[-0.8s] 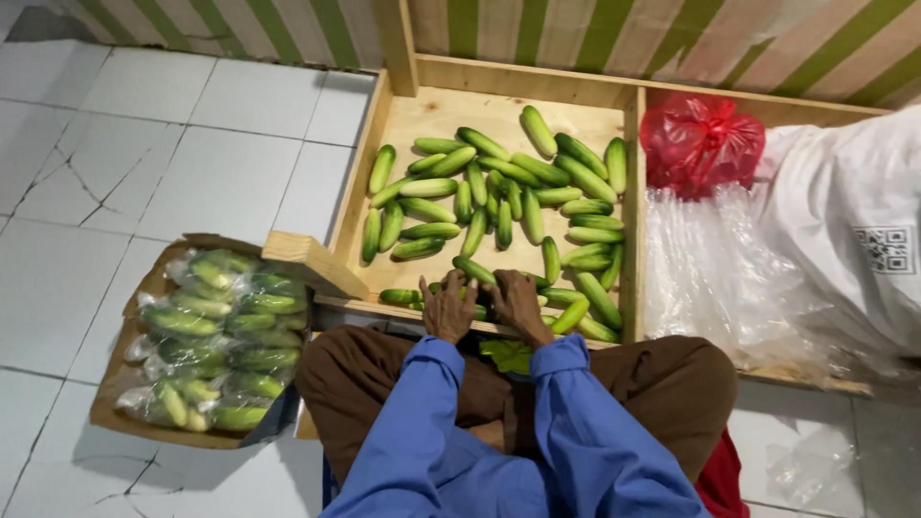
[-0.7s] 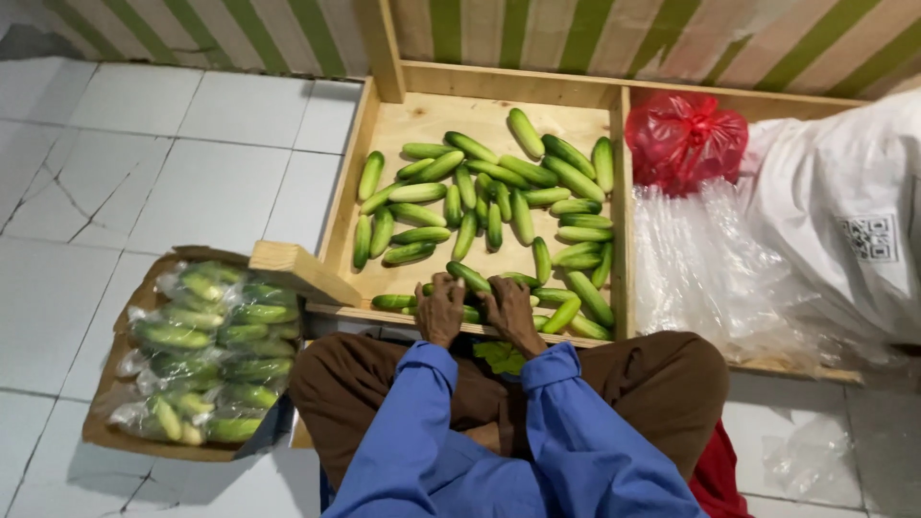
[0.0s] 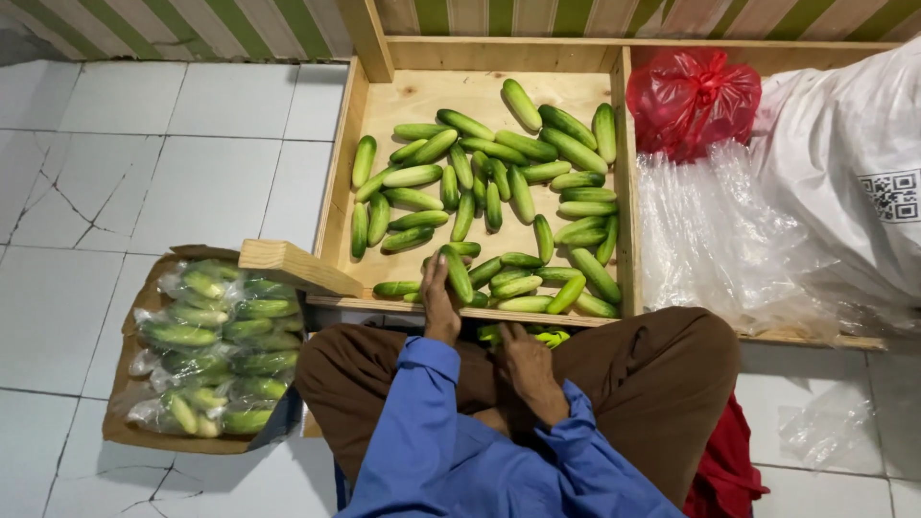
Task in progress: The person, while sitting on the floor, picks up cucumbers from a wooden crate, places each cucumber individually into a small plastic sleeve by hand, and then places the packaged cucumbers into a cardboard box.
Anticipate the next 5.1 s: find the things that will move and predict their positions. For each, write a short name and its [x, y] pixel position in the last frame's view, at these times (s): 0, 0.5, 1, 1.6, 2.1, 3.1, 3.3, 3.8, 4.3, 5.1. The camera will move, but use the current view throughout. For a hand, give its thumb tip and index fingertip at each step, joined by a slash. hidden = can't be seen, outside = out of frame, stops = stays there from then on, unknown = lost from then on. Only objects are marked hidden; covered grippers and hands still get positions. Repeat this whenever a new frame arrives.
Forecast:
green cucumber: [458, 275] [475, 299] [507, 311] [503, 317] [503, 315] [512, 334] [500, 319] [500, 316] [502, 319] [483, 301]
yellow-green cloth: [530, 338] [512, 341] [516, 365] [494, 354] [497, 347] [508, 306] [488, 360] [492, 353] [491, 350] [520, 353]
left hand: [442, 259]/[444, 247] [472, 283]/[476, 260] [497, 294]/[507, 282] [491, 297]/[506, 285] [490, 299]/[505, 287] [497, 301]/[509, 288] [488, 300]/[506, 283] [486, 299]/[502, 283] [489, 303]/[505, 290] [464, 278]/[466, 270]
right hand: [499, 348]/[497, 333] [525, 345]/[525, 325] [541, 382]/[541, 365] [519, 362]/[512, 355] [523, 351]/[518, 345] [540, 324]/[537, 309] [519, 381]/[512, 359] [510, 371]/[507, 360] [517, 359]/[509, 350] [522, 336]/[516, 325]

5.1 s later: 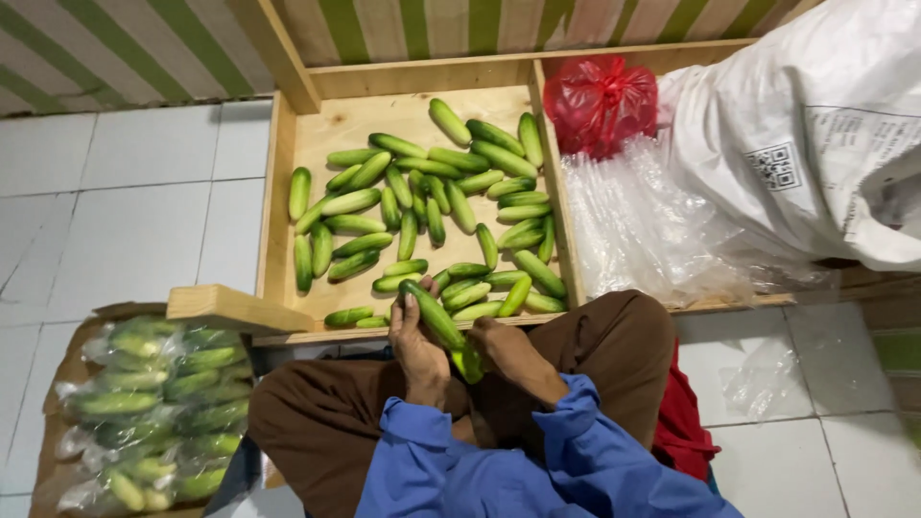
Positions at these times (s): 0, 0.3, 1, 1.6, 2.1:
green cucumber: [432, 315] [464, 297] [557, 266] [543, 269] [550, 267]
yellow-green cloth: [468, 360] [482, 333] stops
left hand: [410, 296]/[412, 287] [450, 276]/[454, 270] [552, 238]/[555, 240] [540, 237]/[541, 243] [547, 237]/[549, 241]
right hand: [476, 343]/[469, 333] [545, 271]/[540, 265] [599, 214]/[607, 200] [607, 196]/[629, 184] [615, 190]/[634, 200]

